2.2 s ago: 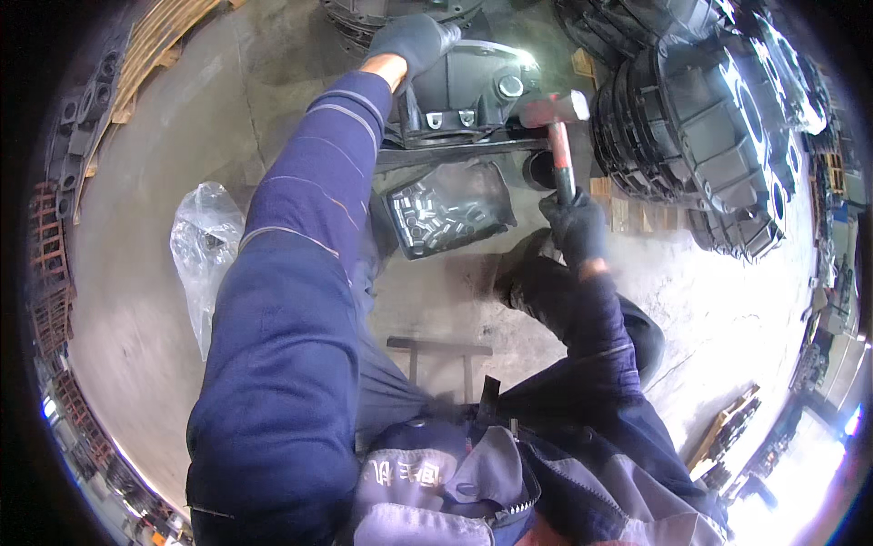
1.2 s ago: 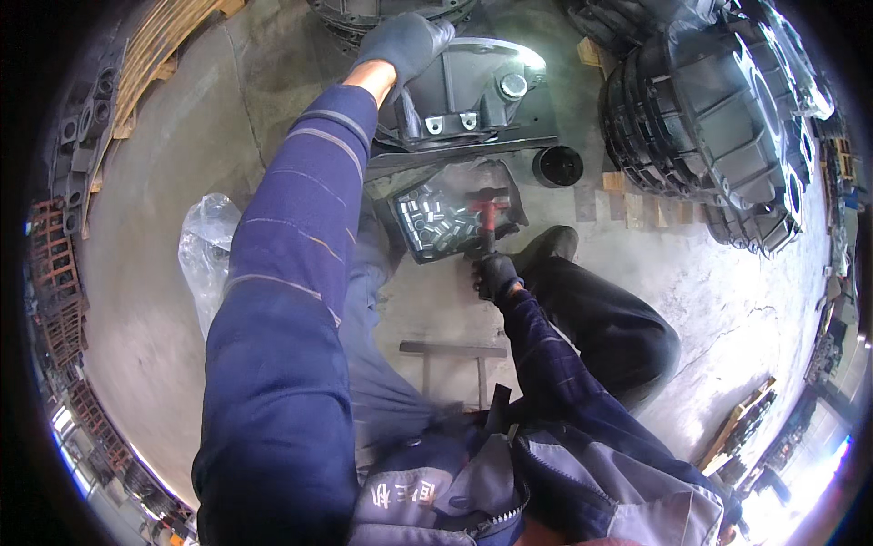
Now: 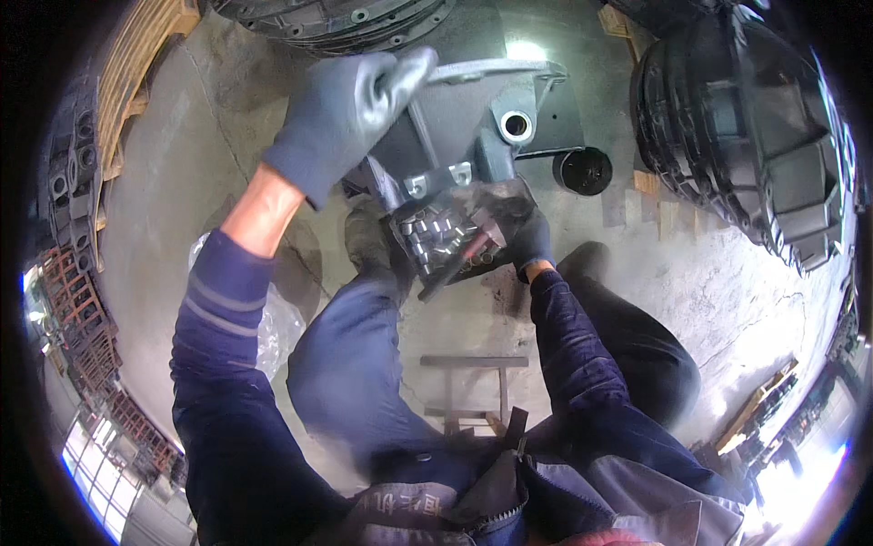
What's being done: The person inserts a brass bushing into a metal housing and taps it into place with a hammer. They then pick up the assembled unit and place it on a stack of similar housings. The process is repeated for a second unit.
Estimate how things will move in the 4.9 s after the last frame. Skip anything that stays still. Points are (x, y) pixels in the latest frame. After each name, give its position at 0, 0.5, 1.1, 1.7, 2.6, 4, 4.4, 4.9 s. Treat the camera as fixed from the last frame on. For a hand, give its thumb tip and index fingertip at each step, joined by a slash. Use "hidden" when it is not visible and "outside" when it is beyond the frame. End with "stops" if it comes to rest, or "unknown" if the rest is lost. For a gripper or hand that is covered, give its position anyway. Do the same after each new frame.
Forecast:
gray metal bell housing: (457, 126) (463, 142) (551, 266) (718, 409) (786, 354) (757, 188) (765, 190) (765, 190)
left hand: (428, 70)/(399, 80) (430, 130)/(412, 116) (627, 420)/(650, 334) (764, 529)/(768, 513) (772, 291)/(697, 253) (674, 514)/(648, 523) (669, 506)/(647, 507) outside
right hand: (496, 211)/(500, 202) (459, 180)/(464, 157) (619, 344)/(595, 326) (728, 464)/(729, 448) (843, 394)/(839, 384) (825, 241)/(824, 221) (818, 293)/(823, 279) (780, 372)/(777, 348)

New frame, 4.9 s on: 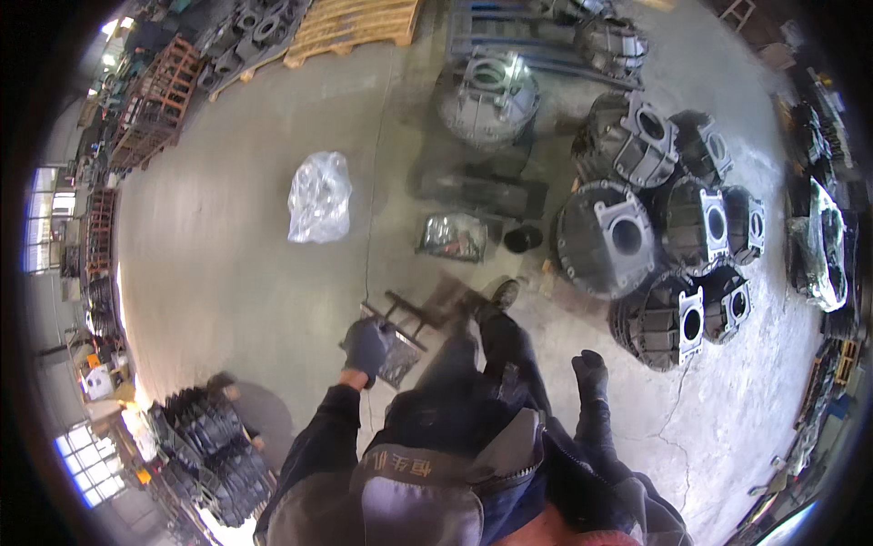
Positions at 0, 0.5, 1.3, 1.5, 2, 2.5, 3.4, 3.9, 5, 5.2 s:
gray metal bell housing: (487, 93) (487, 93) (494, 111) (484, 92) (486, 148) (482, 204) (478, 185) (475, 186) (455, 194) (453, 190)
left hand: (391, 327)/(383, 329) (337, 307)/(334, 311) (279, 189)/(278, 191) (291, 172)/(291, 173) (492, 129)/(481, 132) (477, 194)/(474, 190) (490, 174)/(483, 168) (481, 164)/(471, 157) (474, 160)/(462, 153) (473, 160)/(459, 152)
right hand: (576, 358)/(582, 354) (548, 199)/(545, 195) (515, 105)/(518, 95) (530, 83)/(523, 76) (513, 183)/(504, 178) (455, 230)/(467, 228) (462, 204)/(467, 200) (480, 199)/(480, 189) (465, 241)/(470, 239) (457, 235)/(460, 234)

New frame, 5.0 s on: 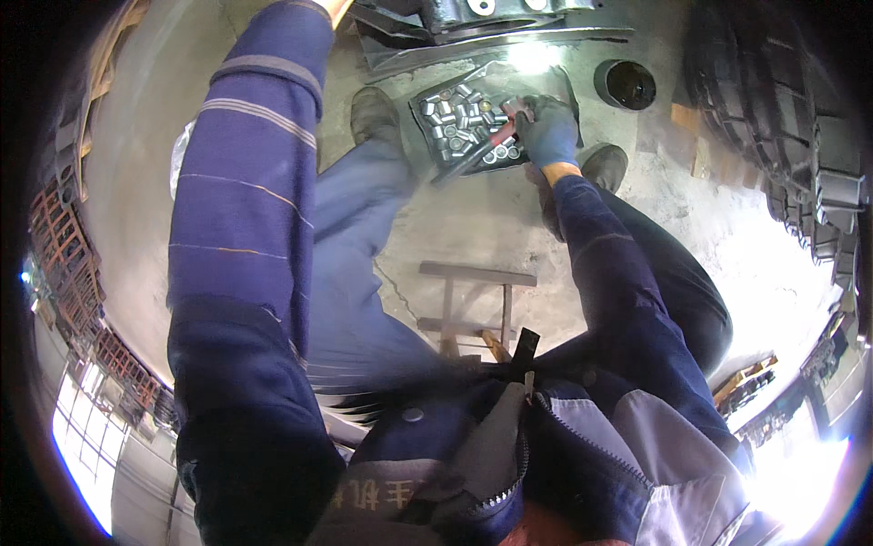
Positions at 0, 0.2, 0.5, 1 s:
gray metal bell housing: (498, 14) (487, 3) outside outside
right hand: (521, 112)/(526, 104) (494, 107)/(499, 102) (491, 111)/(499, 112) (489, 104)/(493, 101)

